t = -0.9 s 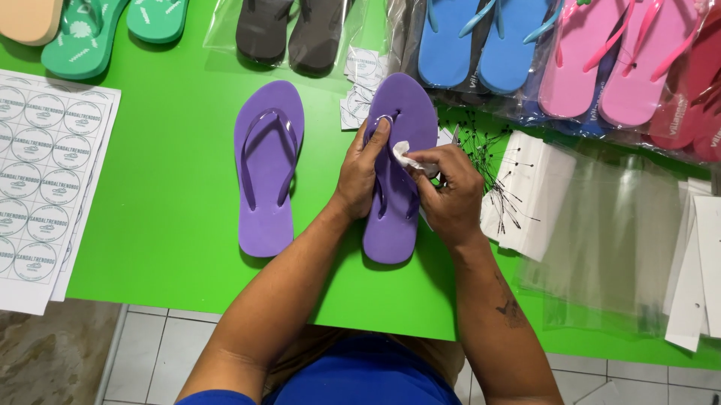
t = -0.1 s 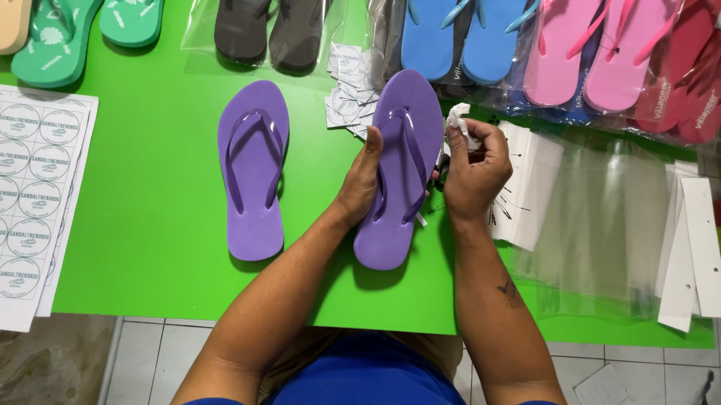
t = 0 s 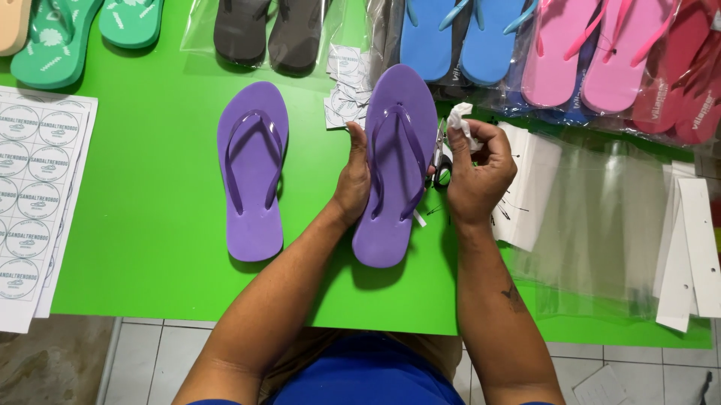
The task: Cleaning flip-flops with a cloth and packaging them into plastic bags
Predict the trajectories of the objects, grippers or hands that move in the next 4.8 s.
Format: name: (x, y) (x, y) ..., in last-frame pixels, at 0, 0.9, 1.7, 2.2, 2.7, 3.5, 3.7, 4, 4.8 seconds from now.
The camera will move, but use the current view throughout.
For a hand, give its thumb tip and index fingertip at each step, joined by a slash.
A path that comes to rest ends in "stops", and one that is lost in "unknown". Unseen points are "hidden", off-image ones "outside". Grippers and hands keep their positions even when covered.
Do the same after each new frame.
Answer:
purple flip-flop: (395, 164) (407, 181) (391, 161) (379, 146) (356, 129) (366, 141) (379, 161) (376, 178) (379, 167)
crumpled white cloth: (461, 121) (474, 121) (433, 135) (415, 144) (398, 162) (454, 138) (460, 129) stops
left hand: (391, 129)/(411, 115) (400, 139)/(425, 141) (370, 123)/(400, 114) (361, 114)/(405, 122) (316, 114)/(355, 102) (347, 111)/(361, 120) (356, 109)/(359, 107) (353, 110)/(354, 94) (426, 176)/(401, 193)
right hand: (450, 127)/(459, 126) (464, 121)/(474, 121) (426, 137)/(436, 132) (407, 149)/(418, 144) (386, 171)/(394, 164) (450, 140)/(462, 137) (463, 137)/(491, 121) (421, 152)/(417, 146) (411, 167)/(399, 166)

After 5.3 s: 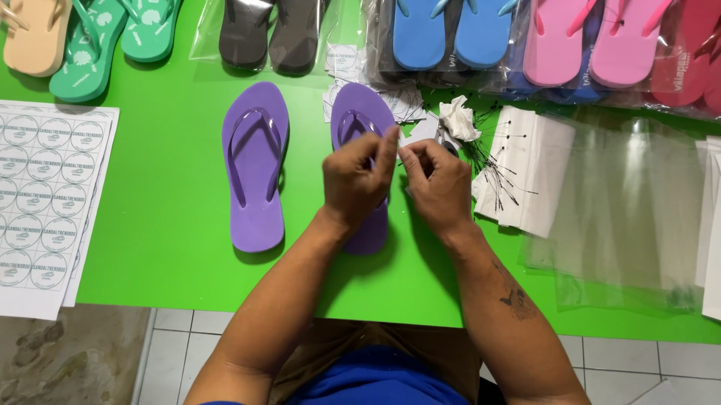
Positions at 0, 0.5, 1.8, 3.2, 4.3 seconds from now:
purple flip-flop: (360, 141) (361, 166) (361, 135) (332, 129) (333, 132)
crumpled white cloth: (457, 118) (457, 118) (385, 146) (354, 203) (373, 201)
left hand: (394, 140)/(385, 164) (339, 105)/(325, 101) (347, 100)/(358, 94) (294, 103)/(304, 92) (297, 106)/(322, 95)
right hand: (407, 148)/(403, 158) (375, 160)/(385, 156) (395, 150)/(401, 144) (365, 218)/(355, 196) (377, 214)/(377, 198)

